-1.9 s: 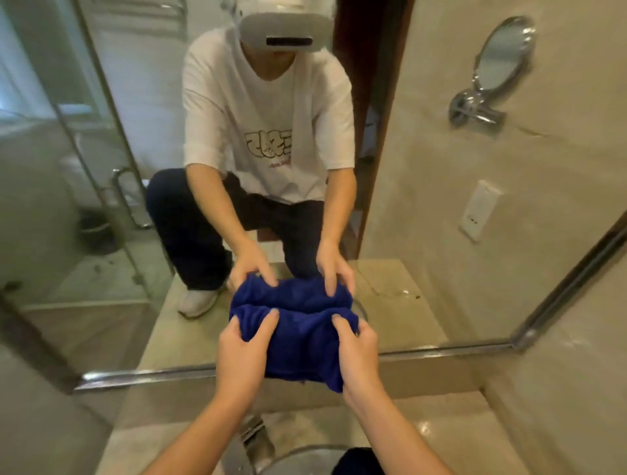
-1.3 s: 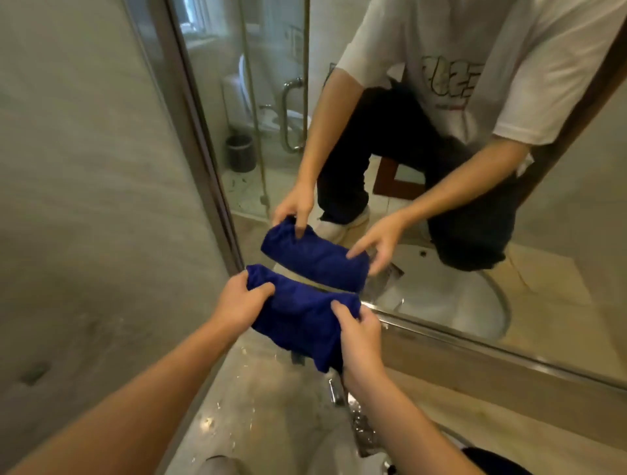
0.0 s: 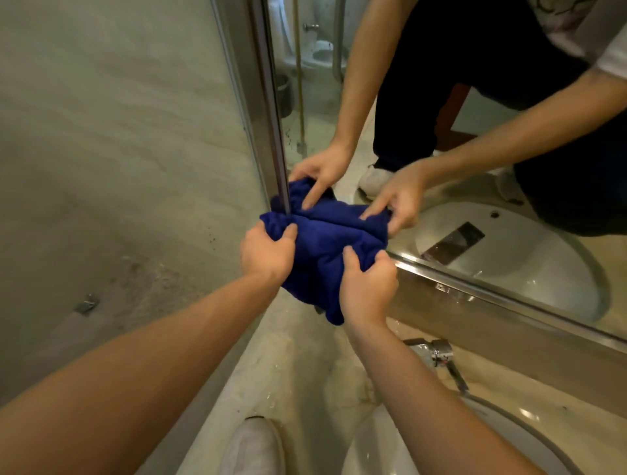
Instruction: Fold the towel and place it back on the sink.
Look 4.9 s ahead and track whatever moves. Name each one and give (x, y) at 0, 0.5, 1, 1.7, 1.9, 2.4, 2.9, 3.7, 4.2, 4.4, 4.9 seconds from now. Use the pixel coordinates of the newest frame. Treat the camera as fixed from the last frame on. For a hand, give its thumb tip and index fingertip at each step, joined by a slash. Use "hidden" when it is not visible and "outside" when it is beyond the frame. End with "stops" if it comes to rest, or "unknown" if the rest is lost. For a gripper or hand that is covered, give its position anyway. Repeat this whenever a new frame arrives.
blue towel: (319, 258) (337, 279) (332, 250) (397, 272) (351, 251) (392, 272) (386, 265) (527, 324) (521, 320) (525, 324) (610, 357)
left hand: (293, 223)/(283, 227) (297, 259)/(285, 268) (306, 234)/(287, 236) (362, 263)/(356, 251) (316, 236)/(307, 233) (362, 253)/(348, 250) (351, 245)/(336, 243) (495, 304)/(474, 293) (492, 295)/(473, 299) (497, 298)/(476, 301) (582, 334)/(553, 337)
right hand: (352, 243)/(355, 259) (376, 287)/(375, 298) (359, 256)/(377, 273) (424, 283)/(420, 284) (374, 260)/(370, 264) (424, 282)/(417, 290) (415, 272)/(408, 282) (575, 331)/(552, 336) (567, 329)/(540, 335) (580, 337)/(571, 357) outside

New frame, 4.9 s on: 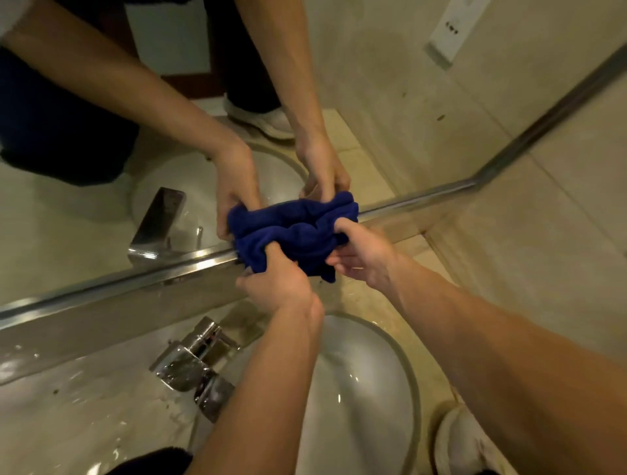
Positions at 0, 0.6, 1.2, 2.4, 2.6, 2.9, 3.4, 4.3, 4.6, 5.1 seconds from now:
blue towel: (297, 246) (366, 225) (282, 246) (458, 191) (456, 193) (426, 203) (336, 230) (344, 232) (306, 238) (71, 310)
left hand: (274, 241)/(262, 256) (351, 218)/(345, 224) (257, 245)/(252, 243) (459, 189)/(449, 193) (455, 193)/(447, 196) (422, 204)/(419, 209) (322, 233)/(317, 235) (320, 240)/(311, 236) (283, 243)/(276, 244) (1, 320)/outside
right hand: (331, 230)/(331, 242) (391, 211)/(391, 220) (316, 228)/(308, 237) (484, 180)/(470, 190) (478, 184)/(471, 190) (451, 193)/(443, 193) (368, 217)/(365, 216) (379, 217)/(372, 215) (339, 217)/(336, 218) (125, 273)/(126, 281)

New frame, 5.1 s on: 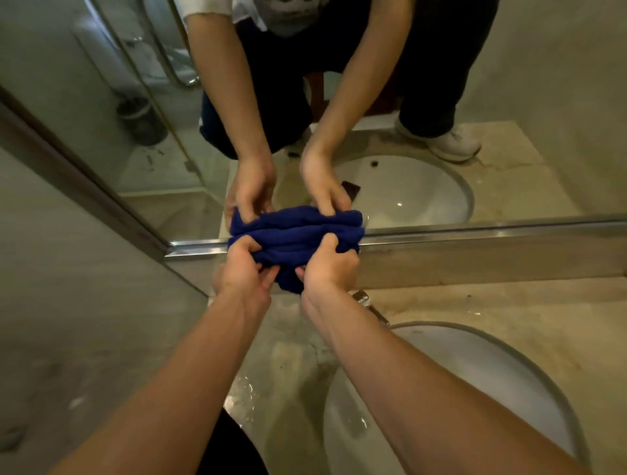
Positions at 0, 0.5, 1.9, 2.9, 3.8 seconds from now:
blue towel: (292, 251) (239, 276) (402, 253) (569, 241) outside
left hand: (260, 245)/(259, 238) (192, 258)/(192, 250) (378, 238)/(351, 226) (533, 227)/(493, 226) outside/(569, 217)
right hand: (326, 234)/(324, 240) (286, 251)/(279, 277) (437, 228)/(460, 229) (613, 219)/outside outside

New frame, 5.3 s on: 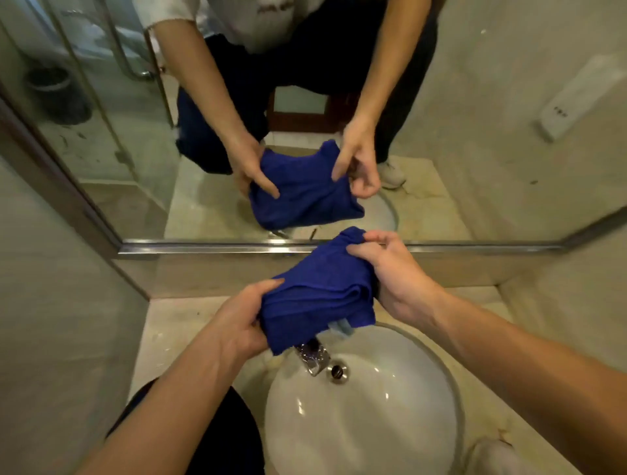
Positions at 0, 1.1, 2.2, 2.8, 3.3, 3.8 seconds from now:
blue towel: (318, 292) (511, 333) (587, 365) (562, 371) (528, 357) (498, 312)
left hand: (289, 285)/(300, 284) (494, 307)/(487, 300) (523, 303)/(567, 320) (502, 293)/(505, 321) (478, 332)/(483, 331) (470, 299)/(466, 298)
right hand: (345, 248)/(361, 235) (561, 339)/(541, 326) outside outside (584, 356)/(599, 358) (542, 303)/(540, 298)

